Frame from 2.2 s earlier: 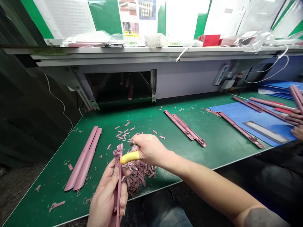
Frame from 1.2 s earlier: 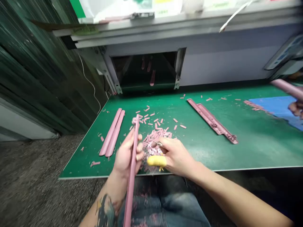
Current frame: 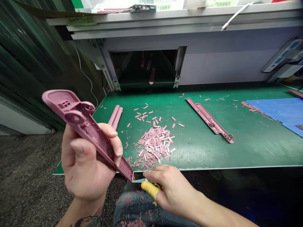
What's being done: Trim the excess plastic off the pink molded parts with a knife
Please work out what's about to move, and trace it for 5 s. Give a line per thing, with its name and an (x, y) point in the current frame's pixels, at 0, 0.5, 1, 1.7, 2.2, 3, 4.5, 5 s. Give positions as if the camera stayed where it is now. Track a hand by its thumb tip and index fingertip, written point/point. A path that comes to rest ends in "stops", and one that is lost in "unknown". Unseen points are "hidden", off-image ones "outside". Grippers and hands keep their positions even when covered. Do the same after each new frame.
small trimming knife: (140, 180) (154, 169) (172, 152) (145, 157) (149, 163) (148, 155) (167, 93) (170, 148)
long pink molded part: (92, 134) (104, 143) (112, 150) (96, 131) (90, 170) (124, 171) hidden (206, 121)
long pink molded part: (152, 76) (152, 76) (152, 76) (152, 76) (152, 76) (152, 76) (152, 76) (136, 130)
right hand: (147, 185)/(149, 188) (153, 163)/(152, 172) (154, 168)/(155, 172) (146, 159)/(155, 158) (151, 161)/(158, 165) (148, 155)/(157, 159) (158, 85)/(160, 86) (151, 143)/(152, 143)

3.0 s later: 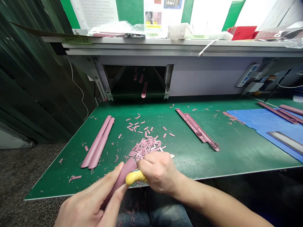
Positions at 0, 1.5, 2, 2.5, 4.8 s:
small trimming knife: (137, 170) (157, 105) (159, 161) (157, 152) (149, 147)
long pink molded part: (113, 189) hidden (192, 132) stops
long pink molded part: (144, 90) (144, 90) (126, 144) (137, 165) hidden
right hand: (137, 169)/(146, 174) (149, 98)/(151, 99) (141, 157)/(142, 157) (135, 164)/(142, 168) (147, 152)/(140, 140)

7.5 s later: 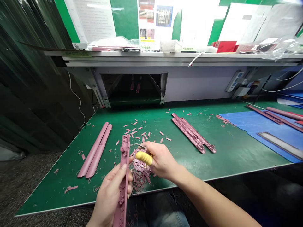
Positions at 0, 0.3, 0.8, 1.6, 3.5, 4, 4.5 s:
small trimming knife: (143, 147) (137, 146) outside (133, 140) (124, 191) (125, 215) (148, 168)
long pink molded part: (123, 183) (127, 186) (114, 183) (120, 181) (39, 182) (51, 169) (83, 180)
left hand: (127, 164)/(130, 158) (129, 170)/(133, 161) (119, 146)/(119, 140) (124, 158)/(127, 151) (55, 200)/(58, 169) (11, 166)/(30, 144) (99, 190)/(119, 177)
right hand: (138, 154)/(141, 153) (129, 159)/(145, 154) outside (129, 146)/(136, 155) (128, 195)/(129, 198) outside/(115, 204) (142, 181)/(138, 181)

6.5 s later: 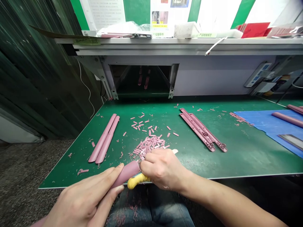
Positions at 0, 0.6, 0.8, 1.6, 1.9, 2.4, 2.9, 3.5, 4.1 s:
small trimming knife: (139, 174) (139, 185) (140, 192) (128, 178) (129, 179) (129, 184) (138, 222) (145, 164) (199, 140)
long pink molded part: hidden (83, 153) (81, 155) (116, 152) (117, 151) (116, 153) (114, 153) (131, 150) (191, 132)
long pink molded part: (108, 140) (108, 140) (108, 140) (108, 140) (108, 140) (108, 140) (108, 140) (108, 140) (111, 128)
right hand: (139, 169)/(148, 171) (139, 186)/(148, 181) (136, 199)/(140, 191) (117, 213)/(137, 183) (118, 214)/(138, 187) (118, 214)/(137, 188) (135, 226)/outside (141, 175)/(140, 161) (195, 142)/(193, 137)

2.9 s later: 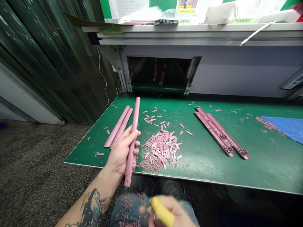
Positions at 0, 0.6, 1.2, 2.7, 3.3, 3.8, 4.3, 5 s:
small trimming knife: (149, 209) (160, 157) (217, 142) (185, 167) (164, 157) (162, 159) (171, 134) (153, 144)
long pink molded part: (133, 141) (145, 143) (206, 133) (209, 137) stops
long pink molded part: (123, 127) (123, 127) (127, 120) (151, 164) (110, 139) (126, 152) (140, 165) (146, 170)
left hand: (138, 132)/(137, 126) (155, 133)/(149, 124) (138, 113)/(136, 111) (160, 170)/(156, 155) (129, 156)/(152, 146) unknown
right hand: (147, 212)/(138, 213) (156, 166)/(155, 153) (212, 144)/(210, 138) (188, 163)/(179, 177) (157, 159)/(168, 158) (167, 157)/(171, 163) (170, 143)/(165, 146) (151, 149)/(161, 152)

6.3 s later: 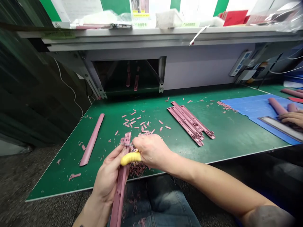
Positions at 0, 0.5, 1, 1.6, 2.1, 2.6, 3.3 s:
small trimming knife: (130, 146) outside (140, 172) (138, 210) (146, 187) (142, 166) (158, 155)
long pink molded part: (121, 182) (107, 167) (108, 206) outside (85, 179) hidden (97, 154)
left hand: (128, 148)/(127, 142) (104, 123)/(104, 119) (112, 143)/(114, 135) (134, 226)/(128, 196) (69, 185)/(101, 150) unknown
right hand: (124, 157)/(138, 151) outside/(137, 224) (127, 202)/(146, 180) outside (156, 194)/(147, 182) (148, 170)/(148, 170) (137, 172)/(139, 172)

